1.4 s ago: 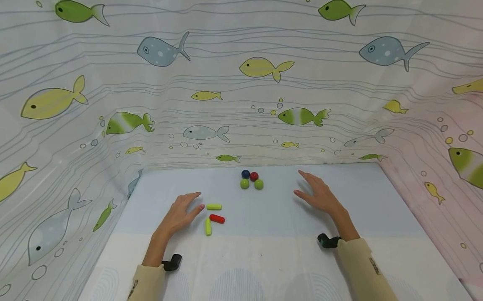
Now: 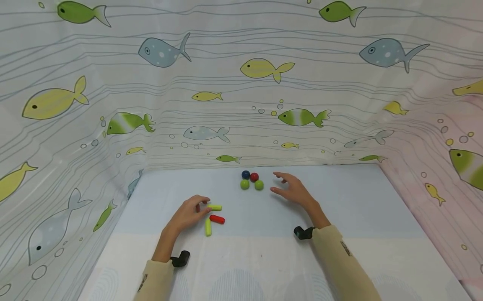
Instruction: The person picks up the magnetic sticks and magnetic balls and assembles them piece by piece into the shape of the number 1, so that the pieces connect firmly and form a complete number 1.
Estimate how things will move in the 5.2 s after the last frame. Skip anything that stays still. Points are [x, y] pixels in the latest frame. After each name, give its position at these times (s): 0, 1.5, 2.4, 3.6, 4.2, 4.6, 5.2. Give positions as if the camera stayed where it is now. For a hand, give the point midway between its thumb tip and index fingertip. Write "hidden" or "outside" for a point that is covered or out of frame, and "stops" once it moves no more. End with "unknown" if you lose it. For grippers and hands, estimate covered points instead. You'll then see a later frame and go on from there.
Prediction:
yellow-green magnetic stick: [214, 207] [215, 208] [216, 207] [236, 199] [245, 197] [246, 195] [252, 195]
left hand: [205, 207] [209, 211] [210, 210] [230, 202] [239, 201] [240, 200] [248, 201]
right hand: [268, 182] [255, 185] stops

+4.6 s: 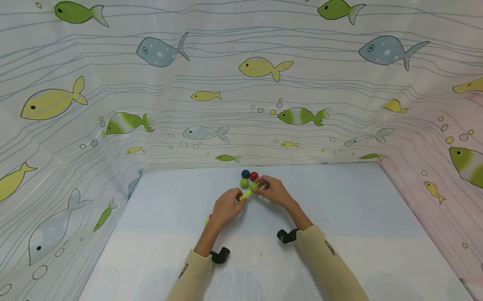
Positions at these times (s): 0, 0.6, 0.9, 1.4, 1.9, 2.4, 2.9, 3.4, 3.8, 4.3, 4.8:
yellow-green magnetic stick: [246, 195] [252, 194] [256, 194] [260, 192] [264, 191] stops
green magnetic ball: [254, 187] [256, 185] [258, 185] [262, 182] stops
left hand: [240, 199] [247, 200] [251, 199] [251, 200] [248, 202] [241, 204] [237, 200] [237, 190] [239, 186] stops
right hand: [250, 188] [252, 186] [254, 185] [258, 182] stops

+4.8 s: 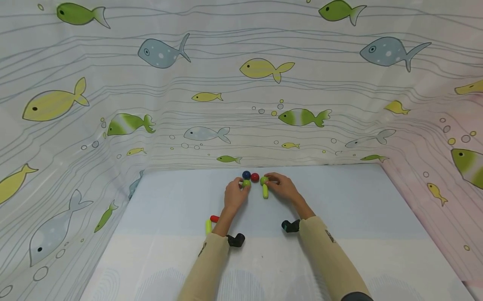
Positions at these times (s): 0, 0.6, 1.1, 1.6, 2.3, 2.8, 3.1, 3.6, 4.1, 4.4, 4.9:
green magnetic ball: [247, 183] [247, 184] [253, 191] [260, 198] [264, 200] [264, 199] [264, 198] [264, 197] stops
left hand: [242, 184] [243, 184] [249, 192] [256, 198] [260, 201] [260, 201] [260, 200] stops

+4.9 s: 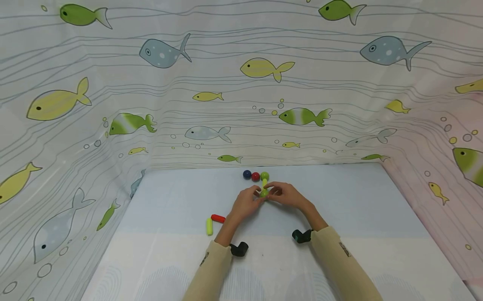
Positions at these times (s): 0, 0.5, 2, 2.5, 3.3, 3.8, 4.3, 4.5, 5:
red magnetic stick: [218, 218] [218, 218] [218, 218] [219, 218] [236, 212] [237, 213] [237, 211] [238, 209] [245, 204]
yellow-green magnetic stick: [210, 227] [210, 227] [210, 227] [210, 227] [219, 227] hidden hidden hidden [220, 225]
left hand: [258, 196] [248, 200] [218, 219] [217, 222] [231, 217] [232, 218] [232, 215] [233, 214] [241, 209]

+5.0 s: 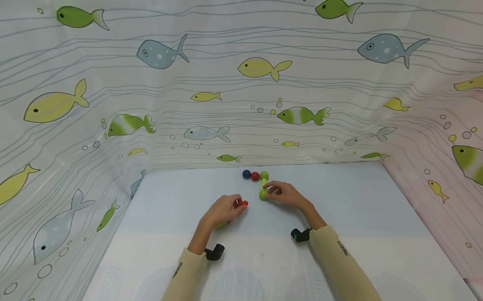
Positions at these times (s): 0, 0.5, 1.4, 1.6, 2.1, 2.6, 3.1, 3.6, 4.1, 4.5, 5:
red magnetic stick: [244, 204] [256, 203] [262, 202] stops
left hand: [240, 209] [252, 207] [257, 207] [258, 207] [258, 205] [260, 204] [261, 203] [258, 198] [251, 183] [252, 176] [252, 175]

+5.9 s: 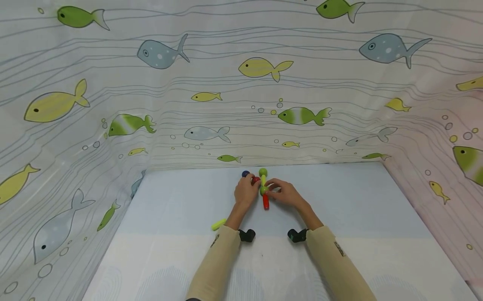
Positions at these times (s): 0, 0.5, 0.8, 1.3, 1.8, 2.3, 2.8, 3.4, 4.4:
red magnetic ball: [256, 180] [256, 182] [254, 185] [255, 189] [256, 201] [259, 210] [263, 212] stops
left hand: [253, 180] [253, 182] [252, 185] [253, 191] [253, 202] [256, 213] [259, 215] [260, 214] [261, 211]

